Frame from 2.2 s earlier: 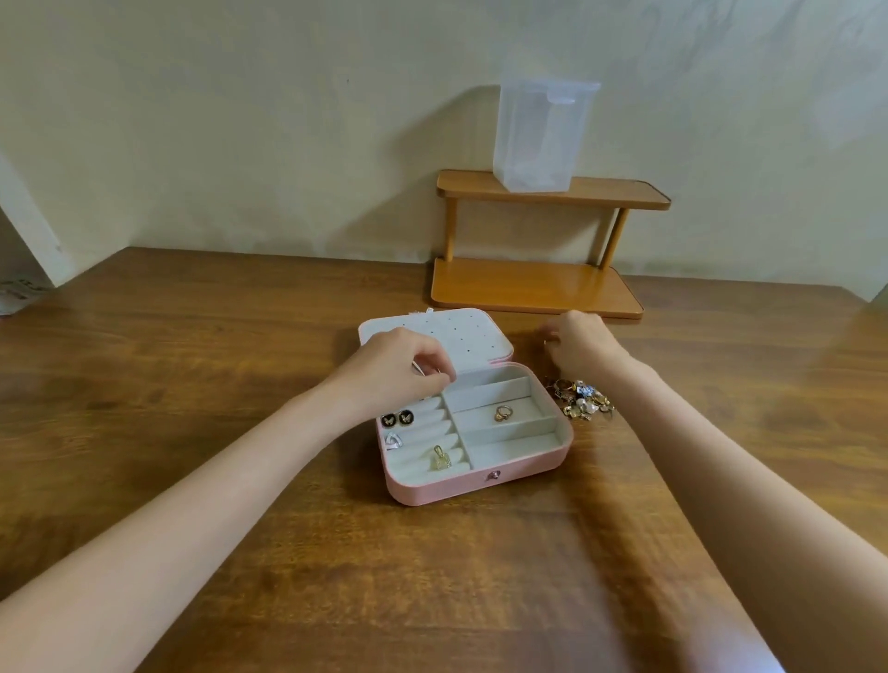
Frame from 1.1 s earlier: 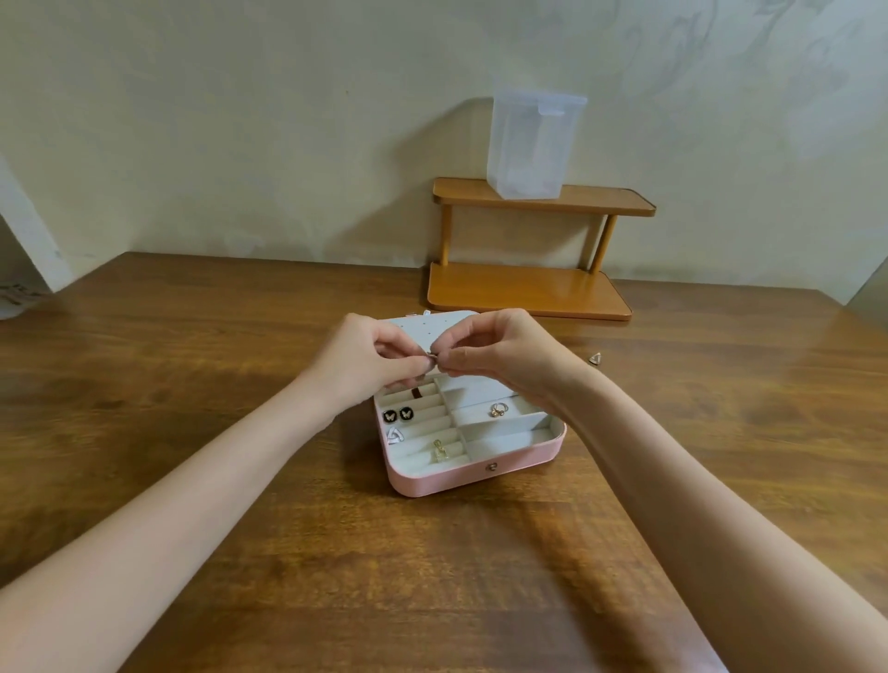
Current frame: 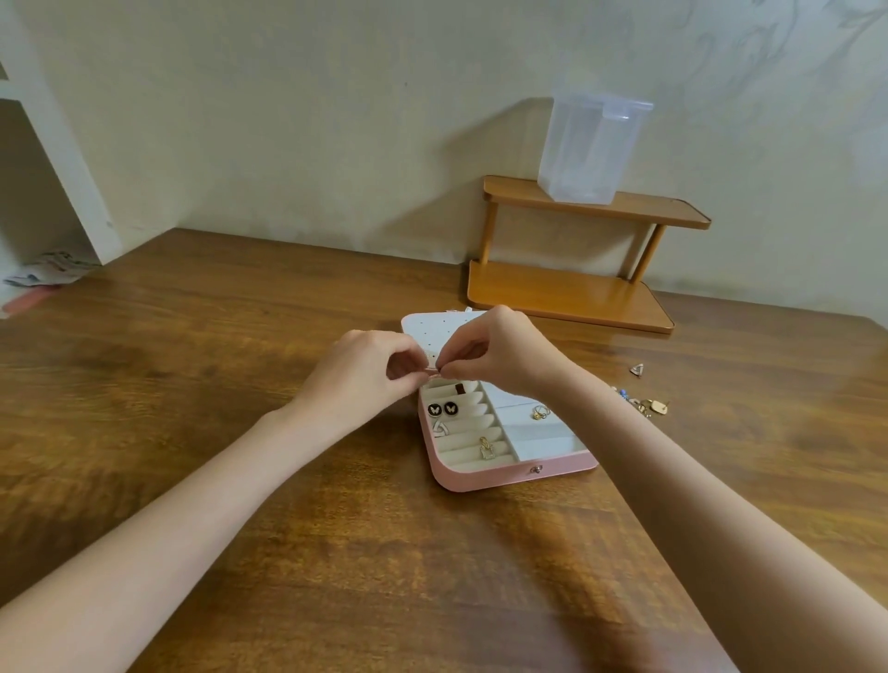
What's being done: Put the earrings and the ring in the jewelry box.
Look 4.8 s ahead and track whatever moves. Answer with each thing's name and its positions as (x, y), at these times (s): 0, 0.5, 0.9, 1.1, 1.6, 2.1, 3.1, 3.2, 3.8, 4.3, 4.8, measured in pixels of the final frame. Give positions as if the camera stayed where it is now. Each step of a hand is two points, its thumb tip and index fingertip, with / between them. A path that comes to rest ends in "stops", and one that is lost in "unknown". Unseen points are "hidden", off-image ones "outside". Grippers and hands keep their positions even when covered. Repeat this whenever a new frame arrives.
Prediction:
small silver earring: (431, 370) (425, 390) (438, 396) stops
small silver earring: hidden hidden hidden hidden hidden (477, 334) (441, 392) (442, 391) (455, 393) stops
left hand: (430, 370)/(433, 362) (422, 382)/(433, 374) (432, 347)/(449, 351) (481, 352)/(499, 363) (508, 355)/(525, 363) (468, 342)/(471, 340) (432, 383)/(440, 386) (431, 383)/(439, 384) (442, 365)/(452, 367) (569, 471)/(573, 418) (566, 460)/(562, 414)
right hand: (442, 368)/(433, 363) (429, 388)/(421, 384) (494, 331)/(486, 327) (586, 340)/(575, 340) (592, 349)/(585, 350) (469, 325)/(463, 323) (446, 383)/(437, 383) (444, 382)/(435, 380) (471, 348)/(467, 348) (582, 398)/(563, 390) (629, 359)/(622, 350)

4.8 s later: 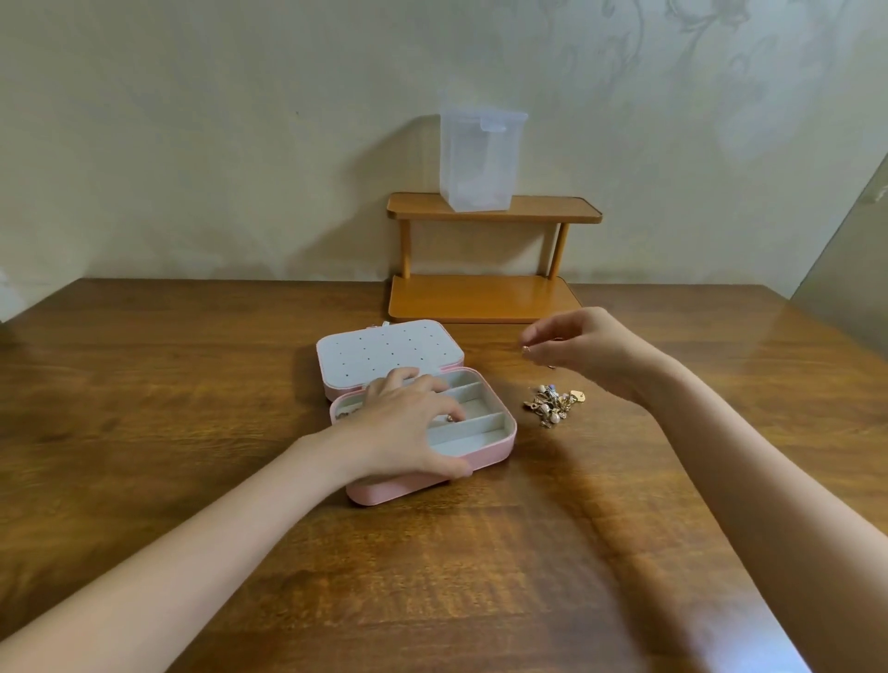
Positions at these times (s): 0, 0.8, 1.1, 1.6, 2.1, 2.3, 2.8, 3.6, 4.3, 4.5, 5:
small black clover earring: (526, 348) (486, 347) (478, 353) (466, 372) (407, 370) (393, 375) (365, 390) (387, 414) (377, 422) stops
left hand: (475, 461)/(473, 416) (444, 386)/(452, 382) (481, 411)/(469, 410) (473, 399)/(467, 402) (402, 370)/(409, 364) (389, 371)/(396, 366) (369, 379)/(375, 377) (351, 407)/(367, 402) (366, 415)/(377, 411) stops
right hand: (527, 355)/(520, 347) (488, 352)/(486, 350) (480, 350)/(477, 352) (468, 372)/(471, 369) (430, 362)/(423, 360) (419, 361)/(411, 362) (378, 390)/(373, 377) (393, 408)/(386, 405) (376, 411)/(374, 413) (375, 412)/(376, 415) (380, 402)/(381, 406)

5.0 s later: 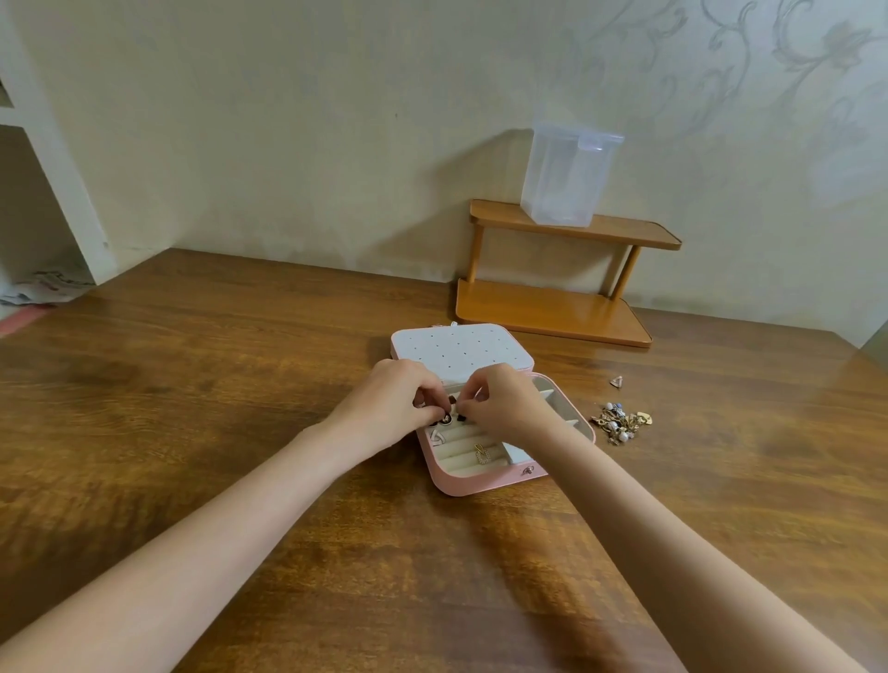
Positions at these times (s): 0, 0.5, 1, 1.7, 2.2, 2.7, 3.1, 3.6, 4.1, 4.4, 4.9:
small black clover earring: hidden hidden (593, 398) (491, 349) (479, 414) stops
ring with a pale stone: hidden hidden hidden hidden hidden hidden hidden hidden hidden (617, 421) (628, 385)
left hand: (445, 406)/(454, 405) (463, 381)/(474, 384) (525, 383)/(537, 392) (489, 360)/(488, 359) (468, 403)/(470, 400) (461, 406)/(469, 404) (461, 407)/(469, 405) (455, 378)/(465, 381) (539, 390)/(555, 397) (563, 392)/(580, 402) (611, 385)/(616, 371)
right hand: (457, 397)/(455, 402) (569, 355)/(564, 357) (597, 390)/(594, 395) (495, 346)/(490, 350) (473, 405)/(466, 406) (468, 397)/(466, 403) (474, 397)/(467, 404) (489, 375)/(477, 382) (625, 409)/(613, 405) (620, 422)/(614, 418) (629, 376)/(619, 380)

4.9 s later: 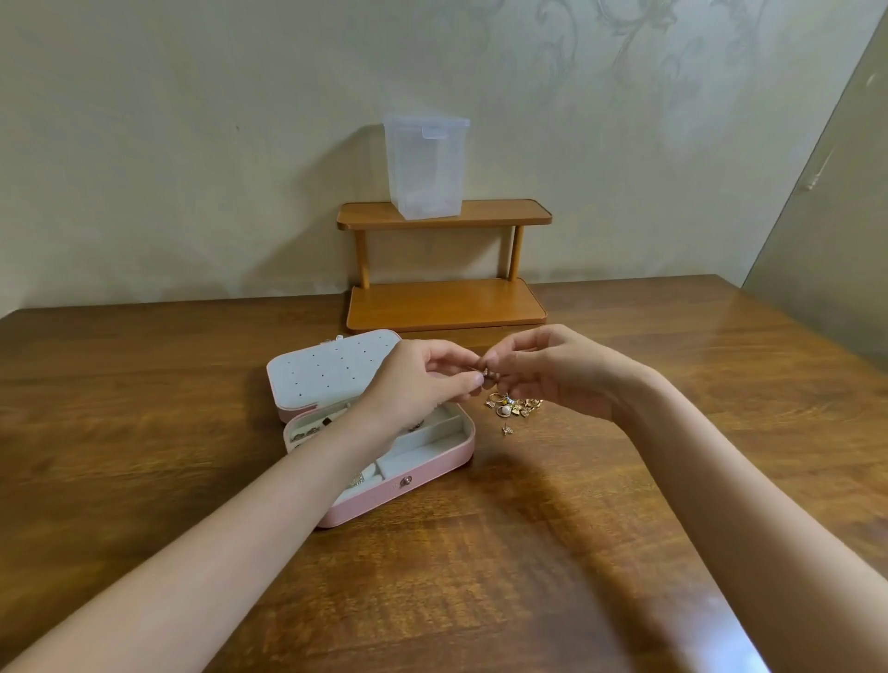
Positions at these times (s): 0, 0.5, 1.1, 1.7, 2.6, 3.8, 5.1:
ring with a pale stone: (488, 375) (419, 387) (419, 419) stops
gold ring: hidden hidden (493, 405) (451, 371) (413, 424) stops
yellow gold earring: hidden hidden hidden hidden (488, 406) (409, 380) (315, 485)
left hand: (478, 377)/(482, 361) (418, 384)/(421, 379) (415, 399)/(427, 397) (443, 371)/(450, 362) (420, 384)/(439, 384) (406, 386)/(414, 372) (314, 476)/(313, 465)
right hand: (491, 365)/(481, 371) (475, 375)/(477, 379) (499, 403)/(490, 397) (455, 368)/(455, 363) (487, 398)/(488, 395) (404, 363)/(407, 390) (321, 478)/(312, 470)

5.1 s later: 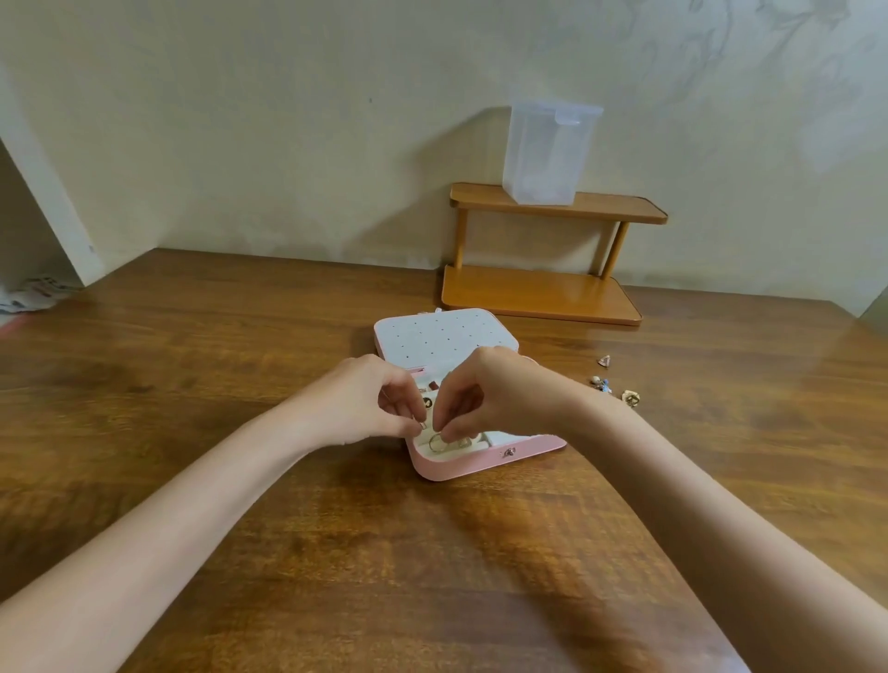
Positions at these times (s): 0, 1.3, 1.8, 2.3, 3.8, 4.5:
rose gold ring: hidden hidden (624, 406) (596, 366) hidden hidden
black square earring: hidden hidden hidden hidden (460, 361) (425, 423)
left hand: (430, 431)/(433, 420) (532, 378)/(541, 384) (548, 380)/(562, 386) (599, 373)/(597, 362) (459, 363)/(465, 353) (424, 405)/(417, 399)
right hand: (439, 432)/(429, 424) (635, 380)/(615, 383) (627, 403)/(628, 399) (596, 357)/(595, 362) (465, 370)/(467, 368) (427, 431)/(414, 420)

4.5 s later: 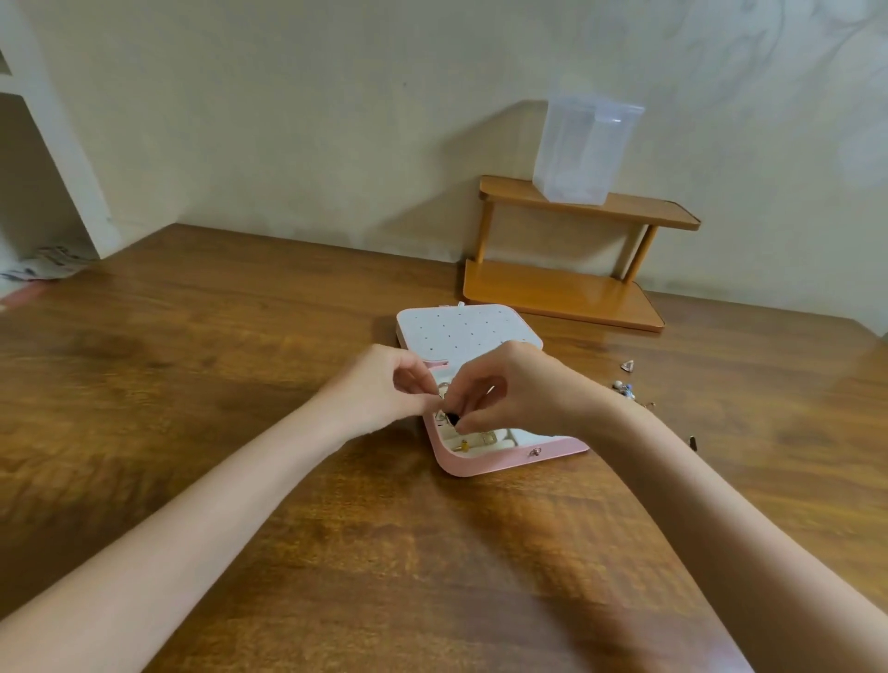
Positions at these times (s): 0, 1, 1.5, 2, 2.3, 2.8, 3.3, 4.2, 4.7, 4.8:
black square earring: (452, 418) (452, 437) (454, 420) (456, 403) (457, 394) (441, 410) (440, 410) hidden hidden hidden
silver triangle earring: (442, 417) (442, 417) (441, 416) (422, 373) (422, 380) (424, 382) (426, 384) (449, 430) stops
left hand: (450, 399)/(444, 392) (434, 389)/(446, 388) (448, 403)/(447, 396) (421, 358)/(426, 367) (422, 365)/(426, 375) (421, 367)/(427, 376) (426, 369)/(430, 377) (457, 414)/(459, 407) (456, 412)/(468, 390) (453, 409)/(467, 395)
right hand: (454, 426)/(440, 414) (447, 417)/(442, 409) (480, 392)/(470, 382) (479, 392)/(465, 381) (458, 400)/(445, 387) (438, 408)/(417, 391) (448, 394)/(433, 382) (447, 421)/(445, 410) (448, 414)/(440, 407) (450, 410)/(443, 406)

